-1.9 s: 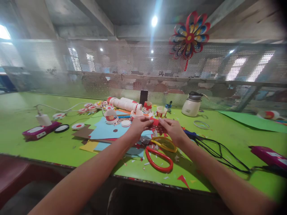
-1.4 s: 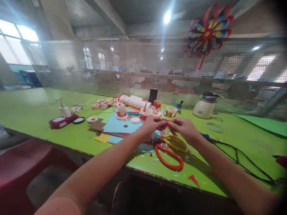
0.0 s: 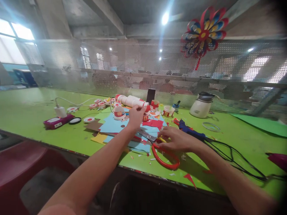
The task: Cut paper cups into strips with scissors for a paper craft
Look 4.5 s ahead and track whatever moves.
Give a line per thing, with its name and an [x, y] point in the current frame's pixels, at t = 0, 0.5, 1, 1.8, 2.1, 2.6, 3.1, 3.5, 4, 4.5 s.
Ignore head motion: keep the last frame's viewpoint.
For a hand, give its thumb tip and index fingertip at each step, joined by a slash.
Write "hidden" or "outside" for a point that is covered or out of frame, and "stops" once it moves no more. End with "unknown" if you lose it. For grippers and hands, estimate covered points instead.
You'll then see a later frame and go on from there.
large scissors with red and yellow handles: [158, 145] [159, 143] [160, 142] [172, 118] [171, 117] [172, 118] [176, 116] [182, 116] [180, 116] [179, 115]
white paper cup bottom: [133, 120] [133, 120] [133, 120] [134, 120] [135, 120] [138, 114] [159, 113] [167, 119] [168, 122] [166, 120]
small red paper piece: [148, 109] [142, 106] [136, 105] [144, 128] stops
left hand: [146, 106]/[145, 109] [141, 104]/[138, 102] [135, 103]/[132, 100] [143, 122]/[143, 123] [135, 115]/[133, 114] [141, 115]/[138, 117] [155, 113]/[152, 116] [163, 122]/[159, 123] [170, 128]/[171, 116] [168, 125]/[169, 114]
right hand: [159, 144]/[158, 141] [166, 151]/[159, 143] [164, 149]/[157, 136] [171, 122]/[169, 115] [170, 122]/[169, 115] [171, 123]/[170, 116] [173, 118]/[171, 118] [176, 117]/[176, 117] [172, 118]/[173, 117] [174, 121]/[174, 108]

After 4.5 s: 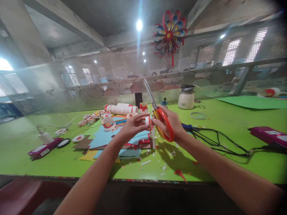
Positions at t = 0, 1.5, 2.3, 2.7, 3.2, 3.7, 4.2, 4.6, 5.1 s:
large scissors with red and yellow handles: [158, 114] [160, 116] [159, 116] [151, 132] stops
white paper cup bottom: [148, 122] [148, 121] [134, 112] [121, 106] [122, 107] [121, 108] stops
left hand: [150, 127]/[150, 116] [151, 128]/[151, 115] [134, 113]/[137, 105] [121, 108]/[122, 99] [122, 108]/[125, 100] [121, 108]/[124, 101] [122, 108]/[125, 102] stops
right hand: [153, 121]/[152, 109] [151, 121]/[150, 111] [150, 118]/[150, 113] [140, 131]/[144, 132] [140, 132]/[144, 133] [141, 132]/[141, 128] [140, 132]/[141, 129] [140, 133]/[141, 129] [141, 133]/[143, 133]

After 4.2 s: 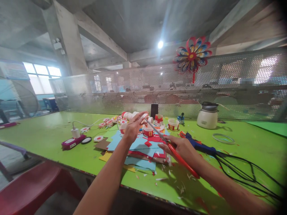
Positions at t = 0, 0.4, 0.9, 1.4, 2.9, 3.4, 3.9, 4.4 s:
right hand: [160, 144]/[159, 141] [159, 145]/[159, 141] [160, 145]/[161, 146] [160, 144]/[166, 150] [167, 138]/[175, 159] [167, 138]/[167, 154] [170, 138]/[175, 154] [162, 146]/[162, 145]

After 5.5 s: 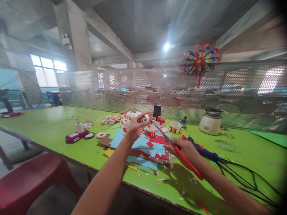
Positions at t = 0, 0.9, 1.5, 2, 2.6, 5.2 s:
white paper cup bottom: [148, 119] [148, 119] [148, 119] [148, 120] [143, 120] [141, 126]
left hand: [149, 122]/[150, 113] [149, 122]/[150, 112] [150, 123]/[150, 113] [150, 122]/[150, 112] [143, 115]/[148, 114] [142, 117]/[144, 122]
right hand: [165, 145]/[165, 147] [164, 146]/[163, 144] [164, 145]/[162, 144] [164, 145]/[163, 146] [165, 144]/[168, 152] [170, 146]/[178, 167]

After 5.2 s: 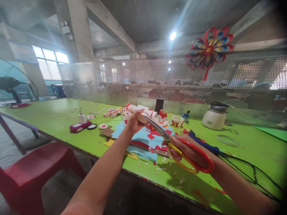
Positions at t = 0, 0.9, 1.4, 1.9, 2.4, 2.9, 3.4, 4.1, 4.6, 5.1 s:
right hand: [171, 138]/[177, 158] [170, 137]/[177, 156] [170, 137]/[179, 157] [169, 137]/[177, 155] [171, 136]/[176, 157] [177, 137]/[175, 155] [175, 137]/[170, 155] [176, 132]/[164, 147] [176, 131]/[164, 145] [176, 132]/[169, 150]

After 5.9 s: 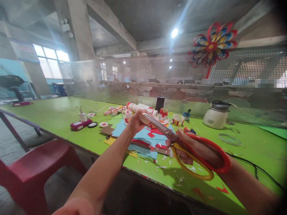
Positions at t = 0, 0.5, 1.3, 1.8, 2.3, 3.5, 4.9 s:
large scissors with red and yellow handles: [182, 143] [182, 143] [185, 139] [181, 129] [179, 134] [188, 122] [178, 142]
white paper cup bottom: [144, 118] [144, 119] [145, 117] [151, 113] [150, 107] [169, 123] [150, 108]
left hand: [147, 110]/[147, 117] [146, 111]/[147, 116] [145, 109]/[146, 113] [148, 111]/[155, 107] [152, 109]/[152, 102] [175, 132]/[176, 119] [155, 114]/[150, 103]
right hand: [175, 130]/[167, 147] [175, 131]/[168, 147] [179, 130]/[176, 147] [174, 127]/[178, 139] [169, 132]/[169, 131] [177, 124]/[177, 117] [171, 139]/[173, 134]

